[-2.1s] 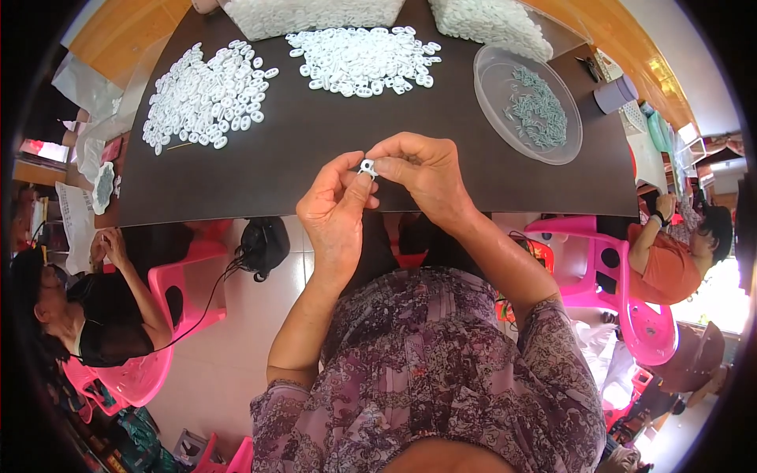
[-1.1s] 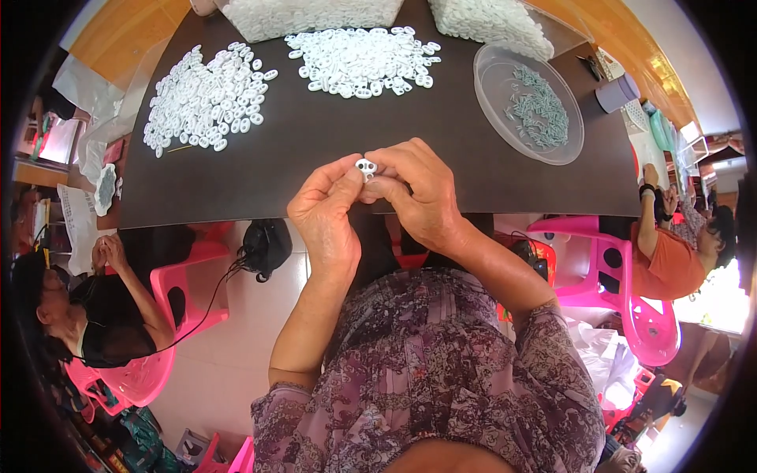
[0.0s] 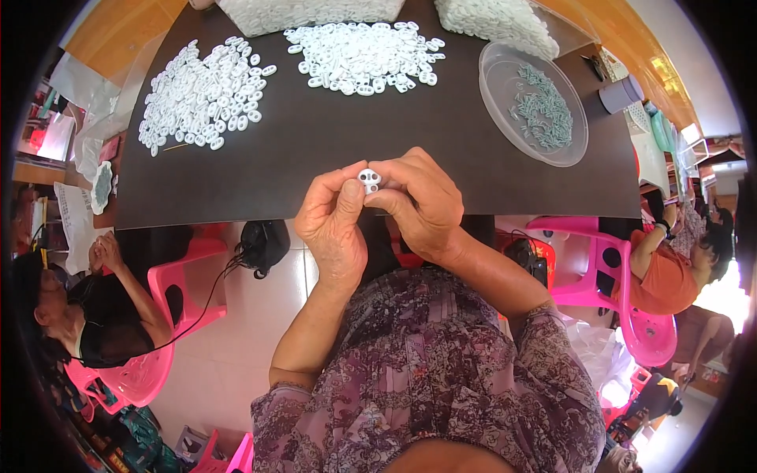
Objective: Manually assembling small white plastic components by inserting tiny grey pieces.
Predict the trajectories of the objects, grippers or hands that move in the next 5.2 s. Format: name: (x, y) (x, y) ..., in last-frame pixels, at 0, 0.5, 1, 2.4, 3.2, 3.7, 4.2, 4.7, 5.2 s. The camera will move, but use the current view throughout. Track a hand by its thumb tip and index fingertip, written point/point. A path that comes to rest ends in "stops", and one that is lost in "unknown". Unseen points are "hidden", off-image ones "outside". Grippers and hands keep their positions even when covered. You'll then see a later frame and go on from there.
white plastic cord lock assembly: (369, 180) (366, 179) (365, 185) (357, 183) (359, 185) (358, 188) (383, 172) hidden hidden
left hand: (353, 182)/(357, 166) (350, 184)/(352, 170) (355, 189)/(354, 172) (347, 188)/(348, 168) (344, 189)/(351, 175) (344, 193)/(351, 181) (366, 172)/(372, 158) (357, 101)/(368, 86) (337, 107)/(342, 90)
right hand: (372, 192)/(379, 164) (369, 192)/(375, 166) (370, 199)/(373, 170) (364, 196)/(368, 170) (362, 195)/(367, 176) (362, 195)/(366, 177) (387, 177)/(393, 170) outside (503, 17)/(502, 10)

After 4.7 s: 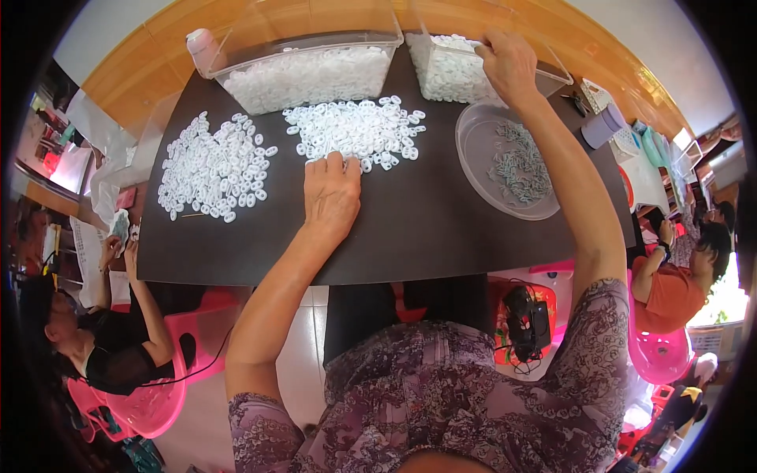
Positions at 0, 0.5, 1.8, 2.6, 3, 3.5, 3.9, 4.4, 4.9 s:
small white plastic insert: hidden hidden hidden hidden hidden (376, 245) (377, 253) (363, 242) (357, 248)
left hand: (349, 179)/(357, 165) (332, 186)/(335, 171) (378, 236)/(373, 228) (386, 255)/(385, 246) (384, 252)/(383, 247) (375, 247)/(376, 232) (381, 260)/(362, 226) (361, 249)/(355, 236) (351, 248)/(353, 241)
right hand: (480, 49)/(486, 44) (470, 84)/(469, 78) (497, 179)/(495, 174) (487, 172)/(483, 163) (482, 172)/(483, 172) (451, 200)/(448, 193) (385, 250)/(383, 245) (378, 244)/(373, 235) (380, 247)/(376, 235)

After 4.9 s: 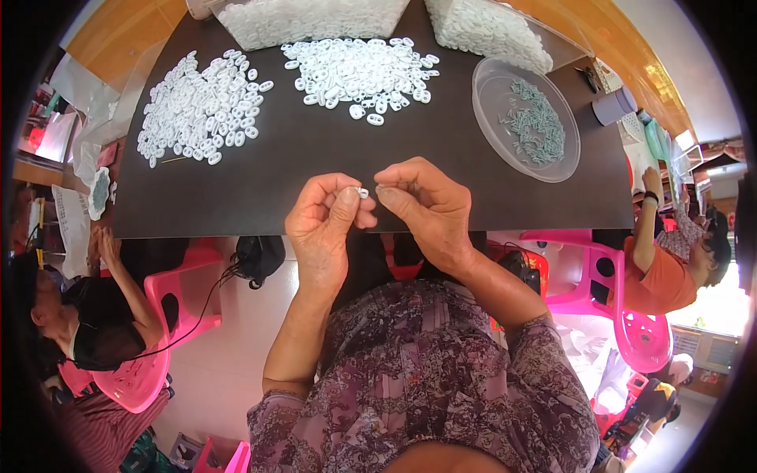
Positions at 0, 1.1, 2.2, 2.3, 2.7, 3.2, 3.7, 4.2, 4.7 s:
small white plastic insert: (362, 193) (360, 204) (351, 192) (352, 192) (346, 186) (339, 179) (339, 179) (353, 185) (355, 191)
tiny grey spring: hidden hidden (358, 192) (360, 190) (354, 183) (346, 174) (344, 176) (357, 178) (357, 183)
white oval two-hole plastic shell: (375, 119) (375, 119) (375, 119) (375, 119) (375, 119) (372, 124) (372, 132) (371, 162) (362, 173)
left hand: (356, 192)/(357, 184) (361, 206)/(358, 203) (348, 192)/(351, 192) (350, 193)/(353, 192) (344, 185)/(348, 183) (335, 179)/(341, 178) (329, 176)/(335, 175) (346, 180)/(347, 174) (350, 185)/(350, 180)
right hand: (387, 193)/(383, 179) (373, 206)/(368, 191) (368, 194)/(367, 189) (367, 195)/(366, 190) (374, 171)/(373, 168) (380, 127)/(381, 123) (375, 131)/(378, 126) (376, 159)/(374, 153) (368, 167)/(365, 162)

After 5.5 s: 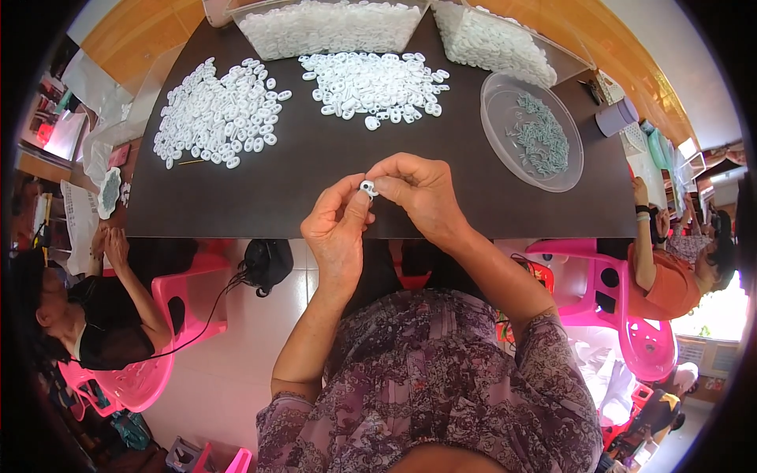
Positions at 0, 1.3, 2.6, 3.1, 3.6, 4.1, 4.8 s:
small white plastic insert: (370, 195) (370, 199) (365, 208) (368, 213) (365, 216) (395, 192) hidden
white oval two-hole plastic shell: (368, 187) (369, 192) (364, 200) (367, 207) (364, 212) (396, 190) hidden
left hand: (364, 195)/(361, 177) (356, 196)/(358, 183) (351, 203)/(353, 192) (351, 213)/(354, 200) (349, 216)/(353, 208) (370, 186)/(373, 177) (356, 127)/(355, 124)
right hand: (377, 183)/(371, 178) (378, 204)/(373, 179) (365, 217)/(370, 188) (367, 215)/(373, 194) (361, 217)/(369, 203) (405, 193)/(406, 184) (516, 39)/(519, 35)

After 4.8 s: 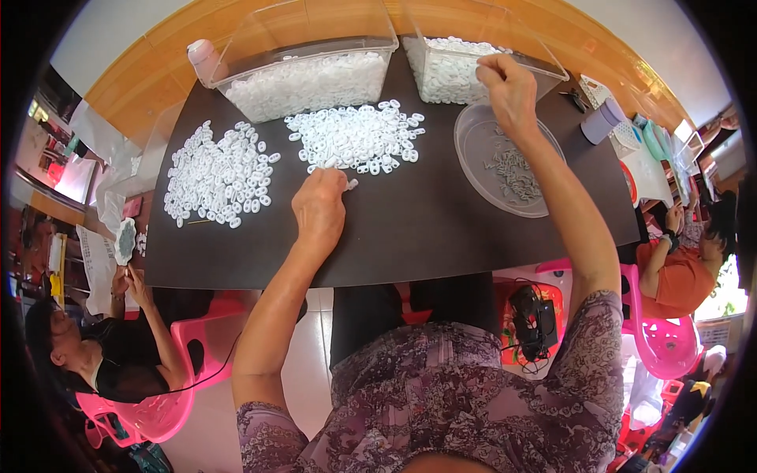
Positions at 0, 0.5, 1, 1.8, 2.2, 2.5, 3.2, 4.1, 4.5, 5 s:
small white plastic insert: (351, 184) hidden hidden hidden hidden (387, 220) (380, 243) (365, 251) (341, 242) (337, 238)
tiny grey spring: hidden hidden hidden hidden hidden hidden (388, 244) (362, 241) (350, 239) (348, 236)
left hand: (341, 181)/(340, 178) (353, 187)/(347, 182) (352, 193)/(357, 192) (378, 214)/(379, 209) (382, 223)/(381, 221) (385, 220)/(381, 221) (380, 244)/(382, 235) (368, 252)/(369, 247) (340, 242)/(341, 233) (339, 240)/(339, 229)
right hand: (481, 69)/(484, 64) (467, 39)/(466, 36) (496, 109)/(494, 101) (484, 172)/(488, 171) (483, 158)/(487, 159) (489, 158)/(492, 155) (395, 245)/(394, 233) (374, 250)/(373, 240) (365, 209)/(361, 197) (368, 211)/(364, 209)

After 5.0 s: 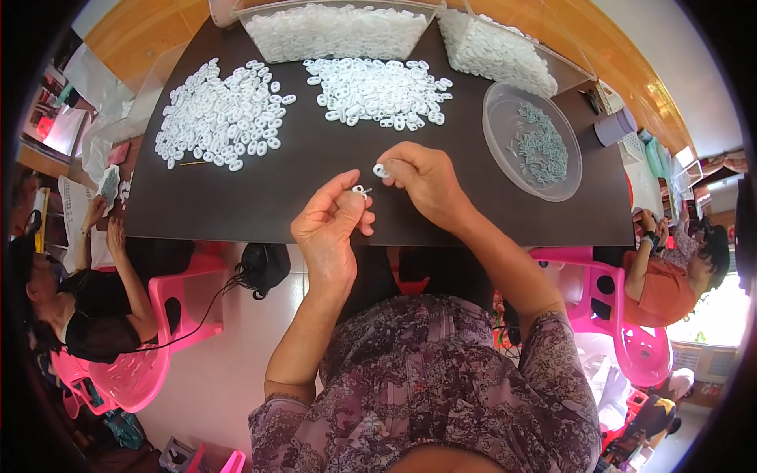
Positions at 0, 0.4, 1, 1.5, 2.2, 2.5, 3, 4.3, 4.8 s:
small white plastic insert: (358, 190) (365, 196) (365, 199) (372, 197) (373, 196) (374, 198) (378, 208) (383, 216) hidden
white oval two-hole plastic shell: (381, 170) (380, 183) (373, 188) (371, 190) (371, 189) (372, 192) (377, 200) (384, 213) hidden
left hand: (358, 193)/(359, 181) (367, 198)/(367, 187) (366, 199)/(367, 191) (370, 198)/(364, 181) (362, 195)/(362, 178) (359, 195)/(360, 182) (364, 201)/(366, 188) (367, 214)/(372, 207) (315, 132)/(325, 115)
right hand: (389, 167)/(384, 164) (387, 177)/(379, 176) (382, 183)/(375, 181) (385, 186)/(381, 187) (382, 202)/(375, 180) (380, 202)/(376, 178) (379, 212)/(381, 188) (381, 218)/(388, 204) (542, 31)/(543, 19)

